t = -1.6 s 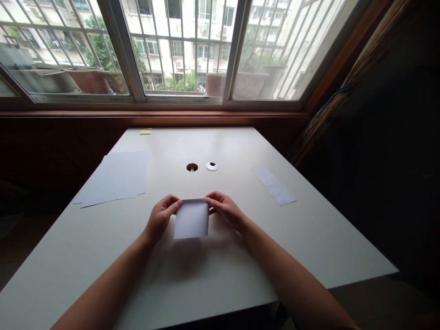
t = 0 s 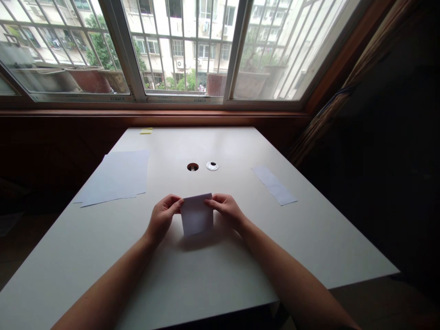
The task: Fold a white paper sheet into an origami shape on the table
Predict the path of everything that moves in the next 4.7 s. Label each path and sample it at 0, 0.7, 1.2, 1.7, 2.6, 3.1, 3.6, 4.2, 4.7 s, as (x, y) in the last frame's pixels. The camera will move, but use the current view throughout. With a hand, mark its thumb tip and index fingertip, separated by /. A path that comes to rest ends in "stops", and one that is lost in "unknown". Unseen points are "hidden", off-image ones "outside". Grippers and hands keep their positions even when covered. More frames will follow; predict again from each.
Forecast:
white square origami paper: (197, 214) (198, 231) (199, 225) (207, 216) (202, 208) (198, 229) (194, 229) (196, 220) (195, 217)
left hand: (184, 200)/(184, 204) (193, 212)/(192, 216) (192, 208)/(190, 214) (191, 210)/(188, 218) (191, 209)/(189, 215) (193, 209)/(193, 213) (188, 207)/(188, 212) (186, 204)/(186, 209) (184, 202)/(185, 206)
right hand: (207, 202)/(207, 206) (203, 211)/(210, 216) (204, 206)/(207, 211) (211, 198)/(213, 203) (212, 195)/(212, 202) (202, 211)/(205, 217) (201, 210)/(204, 217) (209, 201)/(211, 209) (209, 199)/(207, 197)

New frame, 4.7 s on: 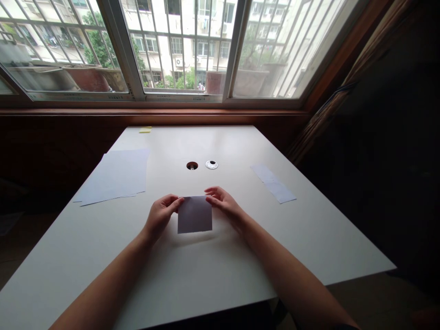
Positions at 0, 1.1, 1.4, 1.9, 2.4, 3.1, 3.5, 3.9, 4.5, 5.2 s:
white square origami paper: (195, 214) (198, 219) (197, 218) (198, 217) (198, 220) (200, 218) (199, 221) (200, 223) (191, 210) (200, 204)
left hand: (184, 200)/(184, 203) (184, 203)/(188, 200) (184, 202)/(188, 201) (184, 200)/(189, 200) (187, 204)/(188, 204) (178, 197)/(185, 201) (187, 204)/(189, 207) (190, 206)/(190, 209) (181, 198)/(182, 201) (187, 203)/(188, 207)
right hand: (208, 197)/(206, 194) (204, 205)/(208, 206) (204, 204)/(207, 207) (203, 205)/(207, 207) (203, 207)/(206, 209) (204, 206)/(208, 208) (204, 207)/(207, 208) (203, 208)/(207, 210) (204, 204)/(206, 209) (213, 191)/(214, 196)

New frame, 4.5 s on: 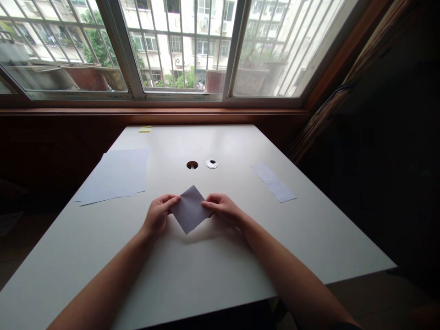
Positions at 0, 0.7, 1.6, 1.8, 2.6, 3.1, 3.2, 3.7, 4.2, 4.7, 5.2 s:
white square origami paper: (190, 209) (199, 203) (198, 197) (198, 197) (189, 204) (191, 208) (191, 209) (186, 201) (186, 194) stops
left hand: (180, 197)/(182, 200) (186, 201)/(187, 206) (186, 200)/(184, 207) (187, 200)/(185, 207) (183, 201)/(186, 203) (185, 203)/(187, 206) (186, 204)/(188, 205) (181, 198)/(183, 197) (187, 204)/(185, 205) stops
right hand: (203, 203)/(205, 207) (213, 190)/(214, 195) (213, 191)/(213, 195) (213, 190)/(214, 196) (212, 192)/(209, 196) (208, 196)/(208, 199) (208, 197)/(208, 200) (203, 206)/(204, 208) (205, 201)/(204, 203) (204, 204)/(203, 206) (205, 207)/(204, 208)

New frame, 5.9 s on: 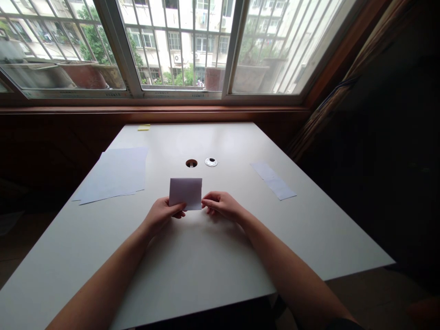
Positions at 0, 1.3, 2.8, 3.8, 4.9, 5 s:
white square origami paper: (186, 194) (200, 217) (192, 235) (205, 212) (200, 228) (197, 235)
left hand: (186, 204)/(184, 206) (186, 205)/(186, 212) (191, 209)/(190, 215) (180, 197)/(180, 203) (190, 208)/(191, 211) (192, 208)/(193, 212)
right hand: (203, 203)/(203, 205) (204, 198)/(208, 203) (197, 211)/(198, 215) (212, 192)/(214, 199) (203, 203)/(205, 209) (199, 209)/(201, 214)

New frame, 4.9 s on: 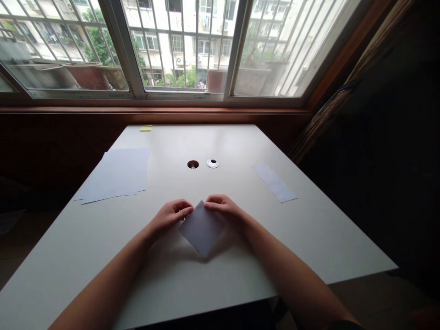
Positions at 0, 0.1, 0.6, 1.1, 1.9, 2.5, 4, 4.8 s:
white square origami paper: (203, 229) (200, 236) (198, 239) (193, 226) (194, 208) (202, 195) (196, 197) (191, 198)
left hand: (193, 209)/(193, 213) (194, 209)/(195, 213) (195, 211)/(193, 217) (186, 201)/(185, 208) (180, 194)/(182, 197) (187, 200)/(187, 205) (187, 205)/(191, 196) (181, 197)/(186, 193)
right hand: (205, 205)/(207, 210) (201, 211)/(203, 216) (198, 214)/(200, 218) (205, 207)/(206, 212) (207, 201)/(209, 205) (216, 190)/(218, 196) (209, 196)/(208, 201) (204, 205)/(201, 206)

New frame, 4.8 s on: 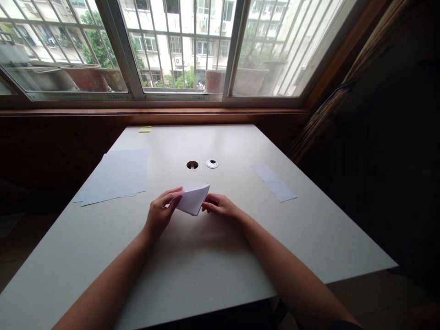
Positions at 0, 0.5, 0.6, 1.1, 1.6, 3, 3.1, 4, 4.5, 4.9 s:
white square origami paper: (190, 199) (191, 195) (191, 193) (194, 195) (194, 201) (195, 197) (195, 197) (193, 202) (196, 217) (199, 221)
left hand: (180, 197)/(185, 194) (174, 194)/(178, 192) (171, 191)/(177, 191) (177, 197)/(182, 194) (176, 201)/(181, 196) (169, 203)/(177, 194) (170, 204)/(177, 194) (171, 223)/(189, 209) (176, 236)/(193, 230) (171, 240)/(178, 241)
right hand: (203, 205)/(201, 206) (208, 200)/(207, 202) (210, 197)/(210, 199) (213, 193)/(211, 179) (211, 202)/(203, 199) (206, 223)/(191, 209) (207, 222)/(192, 205) (209, 219)/(194, 213) (223, 230)/(210, 228) (228, 229)/(220, 231)

